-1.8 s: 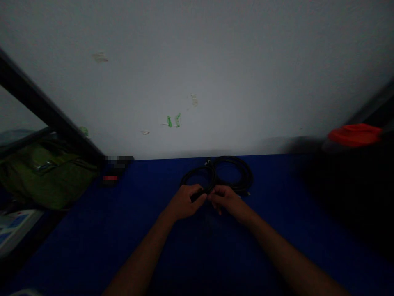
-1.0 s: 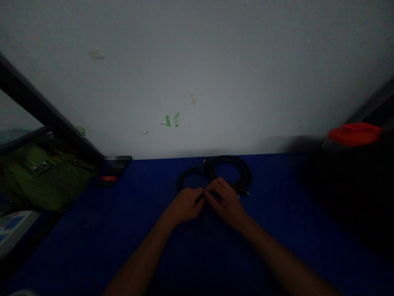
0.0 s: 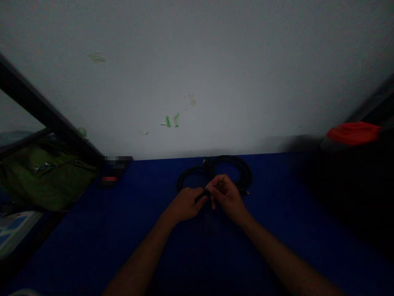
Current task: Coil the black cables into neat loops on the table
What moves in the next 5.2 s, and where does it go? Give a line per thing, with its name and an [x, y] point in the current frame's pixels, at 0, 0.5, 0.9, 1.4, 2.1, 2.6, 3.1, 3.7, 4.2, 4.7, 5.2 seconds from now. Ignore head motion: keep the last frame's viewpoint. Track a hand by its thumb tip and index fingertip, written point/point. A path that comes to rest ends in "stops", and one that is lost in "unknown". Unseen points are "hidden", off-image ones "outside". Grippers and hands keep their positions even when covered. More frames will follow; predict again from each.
left hand: [206, 198]/[206, 202] [200, 188]/[195, 196] [200, 193]/[198, 196] [202, 194]/[199, 197] [202, 186]/[198, 200] [200, 180]/[197, 199] [202, 183]/[198, 199] [199, 181]/[198, 192] [202, 187]/[195, 199] [202, 184]/[197, 199] [201, 180]/[196, 196]
right hand: [209, 187]/[213, 185] [210, 220]/[212, 208] [204, 213]/[207, 212] [205, 194]/[204, 198] [206, 195]/[206, 199] [204, 196]/[206, 201] [201, 199]/[204, 204] [208, 256]/[209, 258] [203, 193]/[204, 198] [207, 193]/[205, 194] [207, 195]/[200, 190]

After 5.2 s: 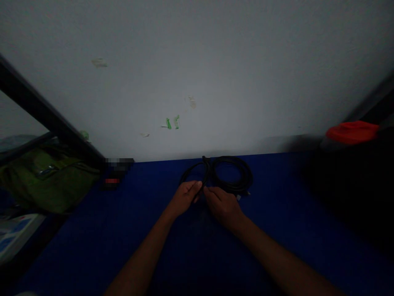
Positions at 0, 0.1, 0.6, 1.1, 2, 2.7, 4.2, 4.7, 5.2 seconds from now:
coiled black cable: [195, 178] [194, 178] [195, 179] [195, 177] [195, 178] [195, 177] [163, 174] stops
coiled black cable: [231, 173] [231, 173] [231, 173] [231, 173] [231, 173] [231, 173] [239, 164] [211, 174] [204, 181]
left hand: [201, 181]/[197, 197] [202, 181]/[197, 198] [206, 185]/[202, 195] [205, 185]/[203, 195] [204, 183]/[199, 195] [205, 183]/[202, 195] [183, 179]/[178, 175] [202, 185]/[192, 172] [197, 187]/[194, 191]
right hand: [208, 195]/[201, 191] [209, 195]/[202, 191] [206, 192]/[205, 195] [207, 192]/[206, 195] [209, 193]/[206, 193] [206, 189]/[209, 194] [234, 167]/[233, 166] [210, 197]/[204, 194] [211, 188]/[213, 189]

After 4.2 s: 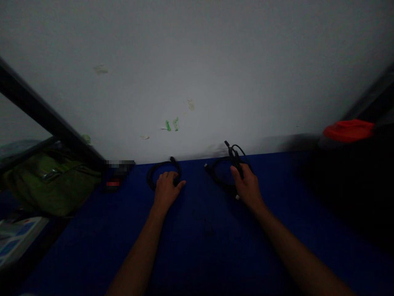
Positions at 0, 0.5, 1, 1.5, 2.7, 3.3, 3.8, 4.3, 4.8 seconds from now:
coiled black cable: [238, 164] [210, 175] [203, 182] [203, 182] [186, 178] [188, 176] [196, 182] stops
left hand: [184, 180]/[178, 176] [202, 186]/[192, 173] [198, 188]/[195, 191] [213, 209]/[209, 191] [197, 182]/[192, 188] [202, 184]/[196, 194] [211, 193]/[207, 199] [208, 193]/[205, 186] [207, 190]/[203, 197]
right hand: [233, 167]/[232, 167] [210, 197]/[204, 194] [211, 188]/[213, 189] [211, 186]/[215, 193] [203, 212]/[201, 211] [206, 194]/[206, 198] [212, 186]/[213, 190] [209, 190]/[210, 193] [211, 189]/[210, 189]

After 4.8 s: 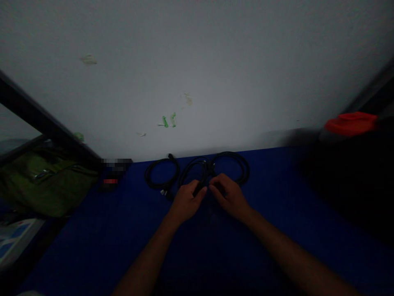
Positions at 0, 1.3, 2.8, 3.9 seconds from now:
left hand: [207, 187]/[202, 194] [204, 184]/[207, 181] [208, 190]/[210, 193] [204, 182]/[205, 194]

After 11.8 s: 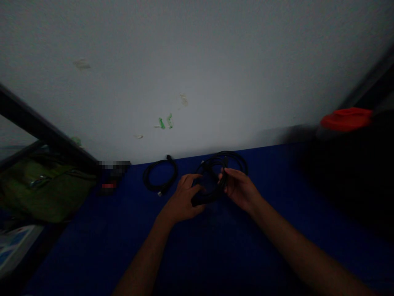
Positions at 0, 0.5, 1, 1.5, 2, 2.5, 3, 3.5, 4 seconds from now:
coiled black cable: [209, 181] [191, 174] [186, 176] [189, 175] [195, 181] [195, 182] [197, 180] [195, 179] [194, 179]
left hand: [205, 204]/[206, 192] [197, 187]/[190, 194] [194, 183]/[185, 192] [200, 187]/[195, 191] [205, 196]/[204, 199] [212, 196]/[205, 181] [205, 188]/[199, 191] [199, 183]/[200, 187] [199, 181]/[196, 191]
right hand: [224, 170]/[222, 171] [210, 194]/[207, 191] [209, 203]/[208, 206] [208, 201]/[211, 200] [208, 198]/[207, 199] [209, 192]/[210, 193] [206, 191]/[209, 193] [207, 192]/[208, 189] [207, 185]/[208, 193]

